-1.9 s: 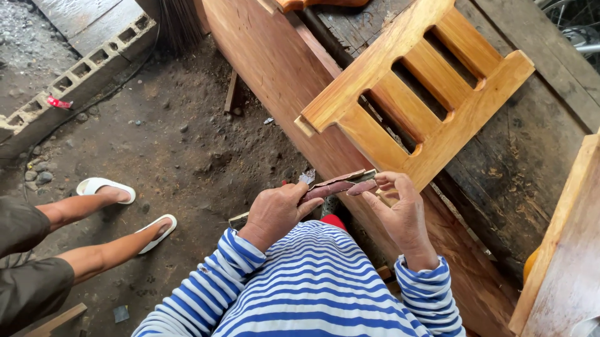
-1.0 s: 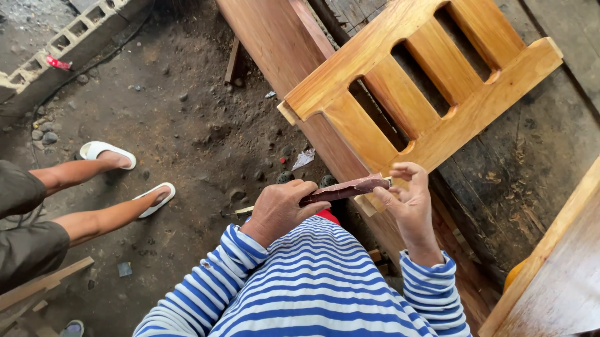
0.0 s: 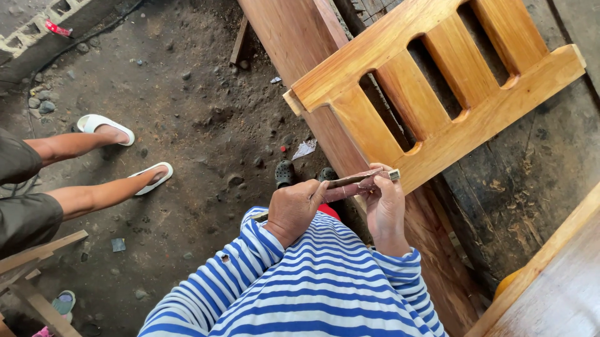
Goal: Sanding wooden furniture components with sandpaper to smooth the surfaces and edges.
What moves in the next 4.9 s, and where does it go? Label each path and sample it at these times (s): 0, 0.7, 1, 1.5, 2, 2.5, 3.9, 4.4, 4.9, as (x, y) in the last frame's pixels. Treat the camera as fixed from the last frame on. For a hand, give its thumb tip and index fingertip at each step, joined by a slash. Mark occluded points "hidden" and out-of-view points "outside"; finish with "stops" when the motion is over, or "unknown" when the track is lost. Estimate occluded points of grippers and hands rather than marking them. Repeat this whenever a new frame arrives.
sandpaper-wrapped stick: (345, 187) (346, 185) (345, 184) (347, 183) (339, 177) (334, 196) (333, 186) (360, 183) (362, 184)
left hand: (328, 184)/(315, 199) (330, 193)/(319, 194) (333, 200)/(331, 179) (328, 195)/(344, 176) (317, 190)/(340, 176) (325, 198)/(341, 184) (322, 201)/(329, 184) (357, 188)/(360, 179) (358, 195)/(357, 195)
right hand: (376, 178)/(374, 166) (377, 169)/(377, 159) (380, 165)/(379, 157) (385, 165)/(385, 161) (383, 155)/(373, 153) (393, 157)/(376, 180) (457, 116)/(470, 110) (445, 101)/(463, 85) (444, 101)/(464, 84)

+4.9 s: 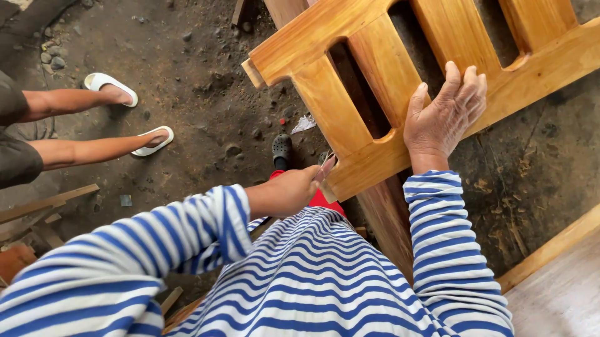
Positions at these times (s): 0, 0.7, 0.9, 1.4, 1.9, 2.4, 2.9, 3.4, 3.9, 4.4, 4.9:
sandpaper-wrapped stick: (323, 172) (329, 167) (328, 168) (335, 163) (333, 165) (302, 131) (305, 143) (319, 154) (319, 159) (306, 128) (323, 170)
left hand: (316, 184)/(319, 184) (329, 169)/(329, 181) (324, 180)/(327, 183) (324, 186)/(327, 179) (328, 167)/(326, 177) (308, 122)/(309, 131) (311, 132)/(318, 136) (327, 141)/(327, 162) (316, 140)/(324, 163) (303, 107)/(318, 131) (328, 158)/(335, 158)

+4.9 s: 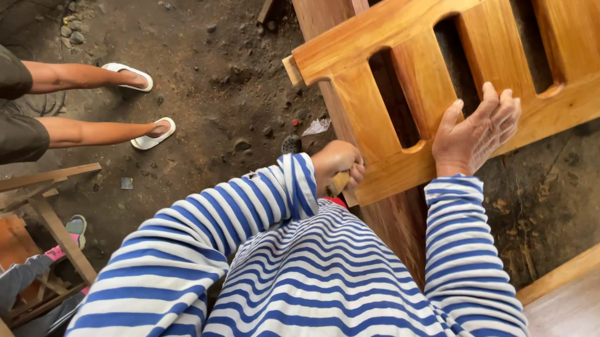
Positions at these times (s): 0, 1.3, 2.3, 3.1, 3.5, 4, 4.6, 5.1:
sandpaper-wrapped stick: (345, 174) (275, 128) (311, 98) (408, 151) (378, 153) (385, 162) (412, 139) (418, 143)
slatted yellow wooden panel: (456, 62) (459, 73) (521, 55) (581, 35) (568, 42) (534, 57) (536, 28) (527, 44)
left hand: (351, 163)/(359, 164) (255, 154)/(268, 133) (280, 116)/(301, 93) (363, 142)/(406, 145) (333, 143)/(381, 146) (343, 160)/(381, 157) (394, 137)/(440, 157) (398, 131)/(448, 158)
right hand: (460, 103)/(488, 87) (414, 199)/(423, 198) (493, 193)/(506, 212) (594, 124)/outside outside (578, 104)/outside (558, 92)/outside (559, 97)/outside

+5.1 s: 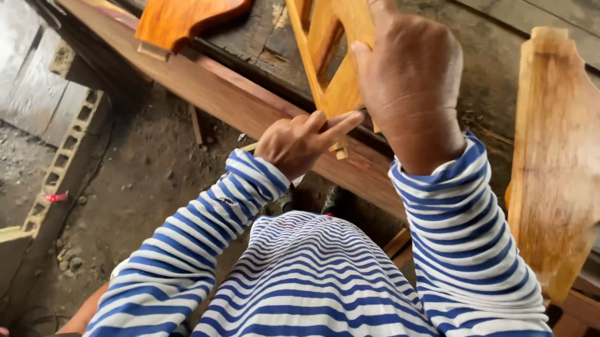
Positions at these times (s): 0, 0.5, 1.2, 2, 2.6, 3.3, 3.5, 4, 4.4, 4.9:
sandpaper-wrapped stick: (333, 124) (327, 125) (334, 118) (347, 126) (347, 134) (346, 137) (316, 152) (280, 129) (302, 132) (292, 129)
slatted yellow wooden panel: (336, 33) (332, 33) (330, 18) (329, 25) (331, 39) (333, 38) (347, 31) (371, 9) (369, 28) (344, 44)
left hand: (318, 127)/(354, 117) (315, 125)/(351, 116) (323, 122)/(360, 109) (312, 142)/(341, 125) (315, 155)/(337, 133) (321, 155)/(338, 132) (301, 171)/(309, 151) (277, 157)/(275, 139) (302, 160)/(296, 142) (296, 155)/(288, 137)
right hand: (355, 46)/outside (358, 44)/outside (355, 29)/outside (353, 32)/outside (350, 42)/(367, 0) (351, 38)/outside (380, 31)/outside (455, 49)/outside (435, 100)/(452, 81) (389, 119)/(390, 118)

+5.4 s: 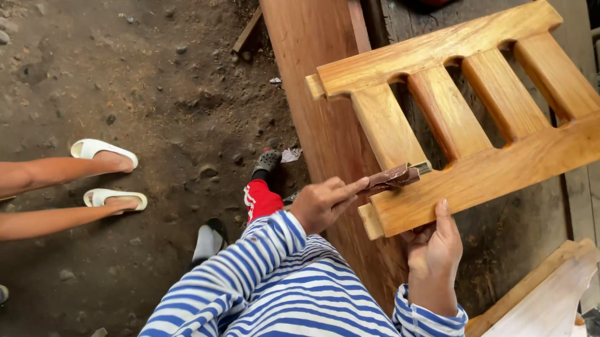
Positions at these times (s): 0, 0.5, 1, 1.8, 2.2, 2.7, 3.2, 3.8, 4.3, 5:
sandpaper-wrapped stick: (380, 182) (380, 177) (358, 142) (348, 103) (342, 46) (342, 56) (343, 50) (340, 56) (330, 25) (363, 96)
slatted yellow wooden panel: (474, 105) (474, 103) (463, 107) (456, 105) (458, 100) (458, 111) (456, 112) (461, 114) (455, 120) (484, 115)
left hand: (354, 197)/(366, 181) (355, 194)/(363, 173) (342, 165)/(343, 143) (331, 131)/(334, 108) (325, 80)/(328, 55) (330, 82)/(337, 61) (329, 75)/(334, 51) (322, 85)/(333, 58) (314, 58)/(312, 28) (339, 119)/(344, 97)
right hand: (443, 202)/(436, 202) (444, 201)/(441, 196) (425, 199)/(424, 192) (398, 189)/(400, 178) (395, 183)/(394, 171) (394, 180)/(394, 176) (387, 187)/(390, 177) (388, 189)/(387, 177) (381, 190)/(382, 181) (415, 201)/(423, 187)

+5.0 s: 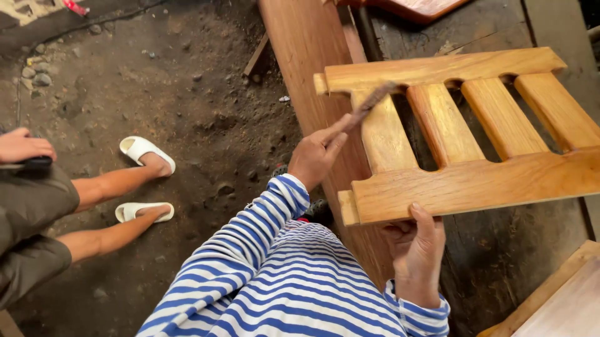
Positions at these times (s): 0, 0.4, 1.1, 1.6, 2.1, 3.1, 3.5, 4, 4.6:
sandpaper-wrapped stick: (362, 110) (347, 99) (347, 77) (348, 43) (340, 58) (363, 112) (356, 126) (361, 101) (375, 106)
slatted yellow wooden panel: (473, 122) (492, 115) (519, 65) (478, 69) (482, 79) (528, 174) (518, 159) (511, 159) (501, 157)
left hand: (340, 133)/(344, 113) (331, 124)/(336, 102) (331, 97)/(337, 78) (332, 65)/(339, 47) (329, 80)/(335, 59) (347, 122)/(366, 107) (338, 143)/(337, 141) (356, 115)/(374, 87) (372, 106)/(366, 116)
right hand: (416, 205)/(424, 191) (453, 198)/(452, 186) (455, 129)/(519, 47) (402, 93)/(477, 92) (423, 104)/(500, 88) (453, 158)/(531, 176) (458, 131)/(540, 153) (457, 130)/(529, 148) (444, 122)/(519, 146)

